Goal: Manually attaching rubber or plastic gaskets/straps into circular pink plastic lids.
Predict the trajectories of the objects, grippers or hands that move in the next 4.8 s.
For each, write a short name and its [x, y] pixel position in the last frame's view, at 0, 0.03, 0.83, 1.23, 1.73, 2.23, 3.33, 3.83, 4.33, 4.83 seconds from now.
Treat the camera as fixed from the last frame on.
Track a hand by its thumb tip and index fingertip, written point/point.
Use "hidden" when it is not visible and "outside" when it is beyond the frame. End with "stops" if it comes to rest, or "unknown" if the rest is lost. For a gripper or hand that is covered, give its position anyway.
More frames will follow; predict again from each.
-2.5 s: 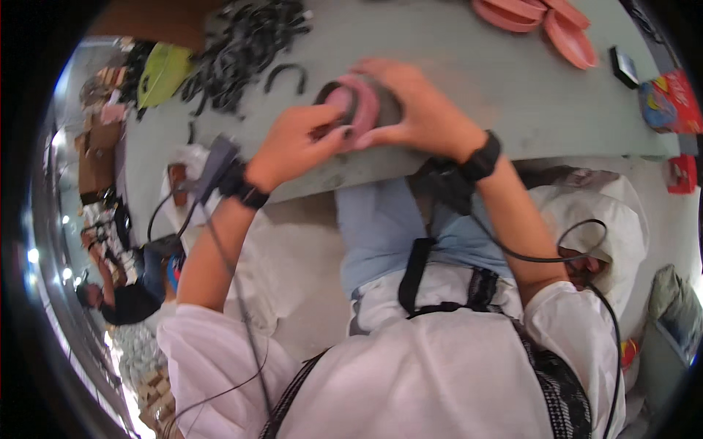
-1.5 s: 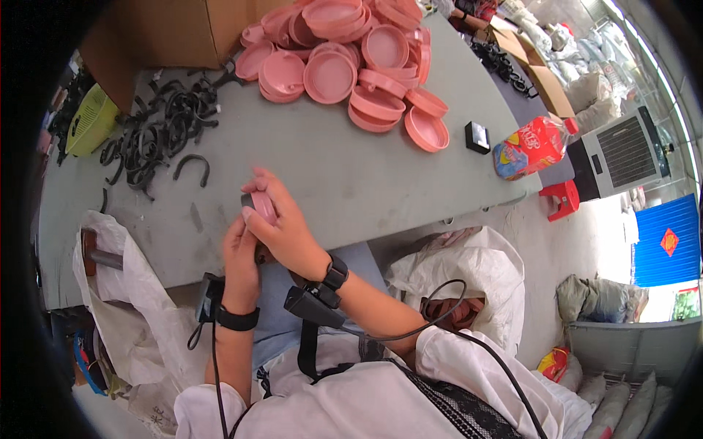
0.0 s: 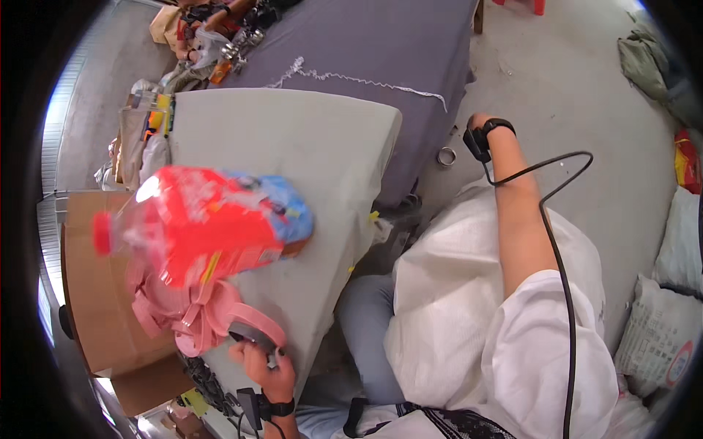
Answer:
pink plastic lid: [256, 327] [258, 322] hidden hidden [279, 328] [291, 333] hidden [276, 307] [261, 335] [257, 385]
black curved strap: [252, 335] [251, 334] hidden hidden [270, 335] [284, 337] hidden [278, 300] [257, 347] [244, 379]
shiny metal ring: [446, 156] [446, 156] hidden hidden [527, 72] [340, 45] [281, 26] [281, 26] [281, 26] hidden
left hand: [278, 348]/[267, 345] [278, 347]/[265, 340] [257, 351]/[236, 336] [260, 347]/[242, 331] [289, 346]/[273, 330] [300, 341]/[287, 338] [302, 350]/[293, 350] [304, 327]/[290, 325] [288, 350]/[271, 344] [280, 388]/[261, 383]
right hand: [471, 135]/[477, 132] [469, 134]/[475, 130] [456, 160]/[456, 161] [440, 163]/[440, 163] [526, 68]/[530, 68] [344, 50]/[342, 48] [316, 60]/[315, 51] [442, 0]/[439, 11] [312, 259]/[316, 246] [272, 389]/[257, 387]

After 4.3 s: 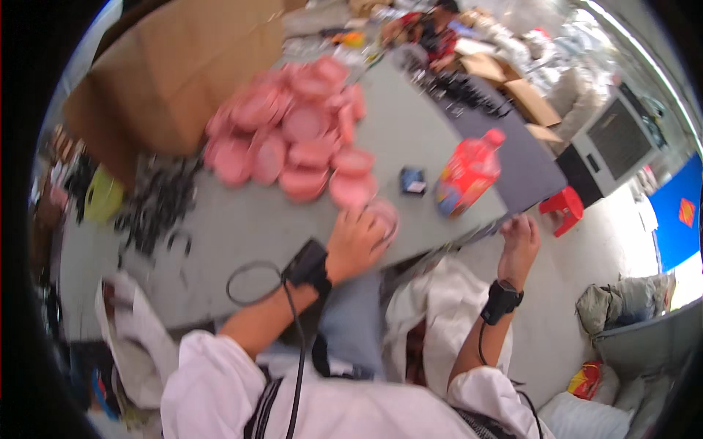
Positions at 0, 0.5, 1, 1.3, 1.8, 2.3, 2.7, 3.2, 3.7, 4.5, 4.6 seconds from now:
pink plastic lid: [380, 222] [267, 250] [270, 253] [271, 251] [271, 248] [271, 250] [276, 248] [279, 243] [278, 245] [285, 244] [285, 245]
black curved strap: [328, 226] [266, 234] [265, 234] [271, 234] [267, 232] [273, 235] [281, 229] [289, 234] [283, 231] [293, 236] [292, 237]
left hand: [383, 245]/[380, 232] [277, 272]/[271, 253] [285, 276]/[265, 260] [287, 274]/[268, 265] [286, 269]/[267, 263] [284, 269]/[263, 254] [286, 270]/[267, 252] [288, 267]/[269, 253] [287, 263]/[272, 251] [293, 261]/[265, 235] [290, 260]/[261, 234]
right hand: [522, 216]/[515, 216] [284, 265]/[276, 251] [285, 269]/[276, 260] [284, 270]/[280, 261] [287, 266]/[279, 256] [279, 251]/[273, 230] [272, 231]/[276, 225] [274, 223]/[275, 216] [275, 232]/[266, 222] [277, 232]/[276, 223] [275, 232]/[278, 222]

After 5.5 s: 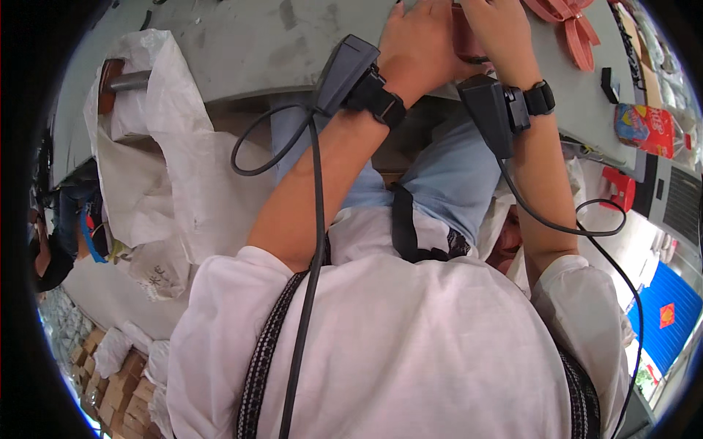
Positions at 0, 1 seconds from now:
pink plastic lid: [467, 33] [460, 49]
black curved strap: [475, 58] [444, 17]
left hand: [470, 65]/[451, 22] [454, 87]/[436, 7]
right hand: outside [547, 43]/[520, 23]

